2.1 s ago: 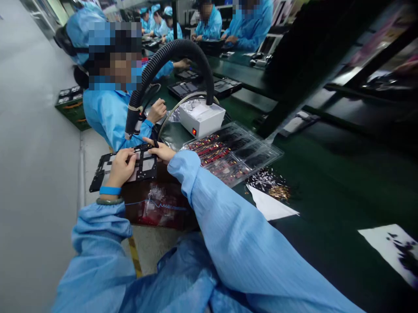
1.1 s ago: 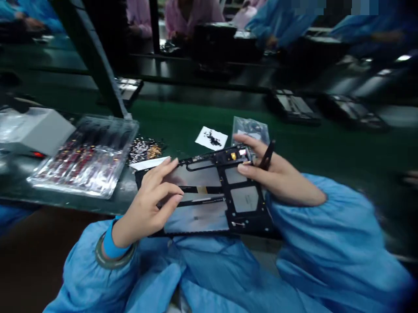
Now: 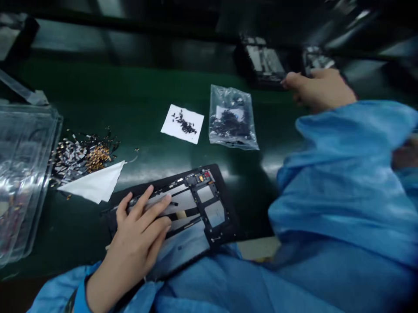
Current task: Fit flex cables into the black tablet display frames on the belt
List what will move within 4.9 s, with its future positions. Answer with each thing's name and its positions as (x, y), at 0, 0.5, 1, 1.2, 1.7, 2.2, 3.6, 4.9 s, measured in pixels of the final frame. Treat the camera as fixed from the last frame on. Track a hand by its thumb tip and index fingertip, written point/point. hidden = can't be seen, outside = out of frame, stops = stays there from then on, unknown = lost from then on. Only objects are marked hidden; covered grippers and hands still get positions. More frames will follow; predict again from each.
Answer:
black tablet display frame: (320, 61) (260, 47) (208, 35) (156, 62) (325, 123) hidden (294, 180) (294, 180)
black tweezers: hidden hidden outside (239, 23) hidden hidden (192, 190) (253, 176)
left hand: (164, 224)/(171, 226) (158, 223)/(170, 224) (159, 223)/(170, 223) (159, 223)/(170, 224) (162, 222)/(170, 223) (165, 223)/(170, 224) (155, 218)/(164, 214) (168, 218)/(170, 193)

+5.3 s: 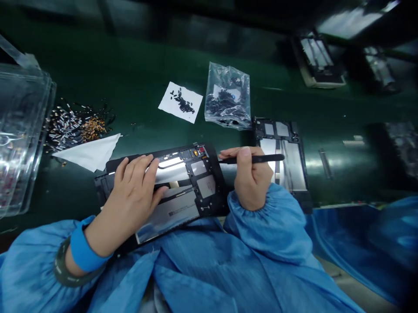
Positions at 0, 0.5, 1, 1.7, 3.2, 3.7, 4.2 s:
black tablet display frame: (167, 193) (167, 196) (168, 195) (171, 192) (100, 141) (103, 138) (182, 194)
black tweezers: (253, 159) (256, 164) (231, 169) (229, 169) (236, 178) (235, 178) hidden
black foam pad: (170, 196) (170, 196) (170, 196) (170, 196) (186, 188) (186, 187) (196, 201)
left hand: (163, 187)/(159, 161) (152, 173)/(153, 153) (153, 173)/(151, 153) (155, 178)/(154, 158) (147, 150)/(149, 172) (151, 157)/(157, 182) (151, 143)/(147, 150)
right hand: (244, 149)/(227, 154) (243, 158)/(231, 159) (224, 165)/(218, 167) (222, 166)/(217, 167) (218, 180)/(214, 167) (217, 182)/(213, 166) (237, 169)/(215, 159)

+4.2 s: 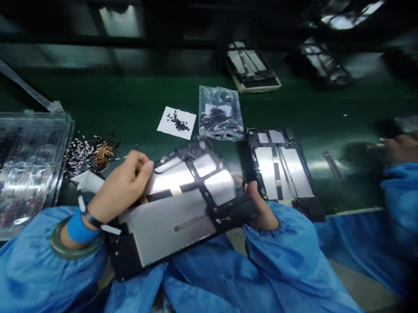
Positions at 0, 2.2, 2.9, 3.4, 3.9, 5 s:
black tablet display frame: (180, 207) (57, 56) stops
black tablet display frame: (250, 64) (192, 3) (144, 194) (162, 217) (161, 220) (161, 220)
black tweezers: hidden hidden (260, 145) (241, 140) hidden (184, 171)
black foam pad: (196, 213) (50, 63) (50, 63) hidden hidden hidden
black foam pad with pale edges: (255, 78) (195, 44) (170, 216) (167, 223) (163, 226) (163, 226)
left hand: (151, 162)/(149, 169) (119, 157)/(126, 145) (113, 196)/(106, 165) (146, 177)/(154, 172) (148, 180)/(161, 174) (166, 193)/(160, 187)
right hand: (233, 180)/(213, 171) (225, 5)/(219, 27) (258, 129)/(237, 143) (232, 135)/(232, 136) unknown

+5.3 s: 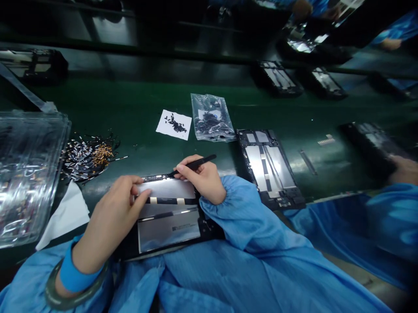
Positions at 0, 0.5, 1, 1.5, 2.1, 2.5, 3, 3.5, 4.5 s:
black tweezers: (193, 165) (196, 165) (192, 166) (189, 168) (212, 160) (147, 178) (154, 176) (151, 209) (163, 165)
white wiping cloth: (67, 213) (67, 213) (77, 193) (76, 197) stops
thin black flex cable: hidden hidden hidden hidden hidden (105, 200) (139, 202) (137, 173) (147, 185)
left hand: (146, 190)/(140, 184) (95, 204)/(83, 194) (81, 199)/(71, 190) (4, 174)/outside outside (108, 206)/(94, 207) (144, 218)/(133, 224) (146, 195)/(147, 190) (153, 194)/(151, 190)
right hand: (175, 164)/(180, 166) (178, 164)/(181, 168) (176, 163)/(183, 167) (174, 166)/(182, 168) (192, 158)/(193, 167) (122, 181)/(123, 199) (133, 186)/(124, 186) (143, 192)/(134, 190) (138, 169)/(137, 176)

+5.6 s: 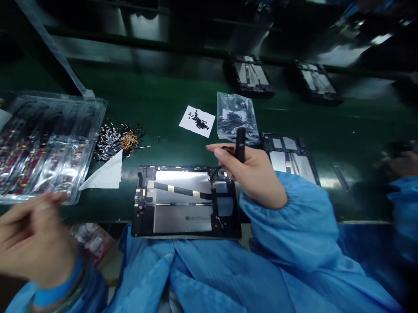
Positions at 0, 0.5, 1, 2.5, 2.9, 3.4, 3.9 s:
black tablet display frame: (185, 202) (185, 202) (185, 202) (185, 202) (186, 202) (179, 163) (139, 150)
black tweezers: (240, 148) (198, 187) (189, 189) (201, 195) (235, 196) (262, 196) (252, 202)
black foam pad with pale edges: (185, 208) (185, 208) (185, 208) (185, 208) (185, 208) (203, 209) (196, 205)
thin black flex cable: (212, 169) (195, 171) (194, 173) (194, 173) (200, 174) hidden hidden
right hand: (213, 151)/(204, 149) (205, 173)/(196, 169) (200, 177)/(195, 175) (206, 182)/(200, 176) (238, 183)/(231, 174) (244, 198)/(229, 186) (238, 210)/(220, 180)

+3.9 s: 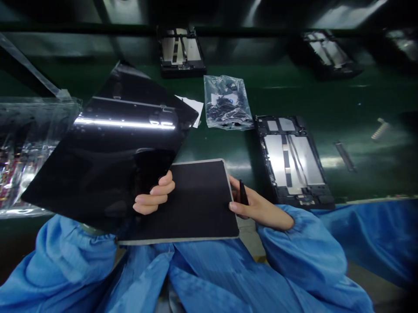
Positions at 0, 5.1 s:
black tablet display frame: (111, 152) (155, 33)
black tweezers: (243, 194) (209, 137)
black foam pad with pale edges: (186, 202) (160, 44)
left hand: (168, 170)/(160, 192) (144, 175)/(141, 158)
right hand: (227, 204)/(211, 173) (193, 139)/(196, 144)

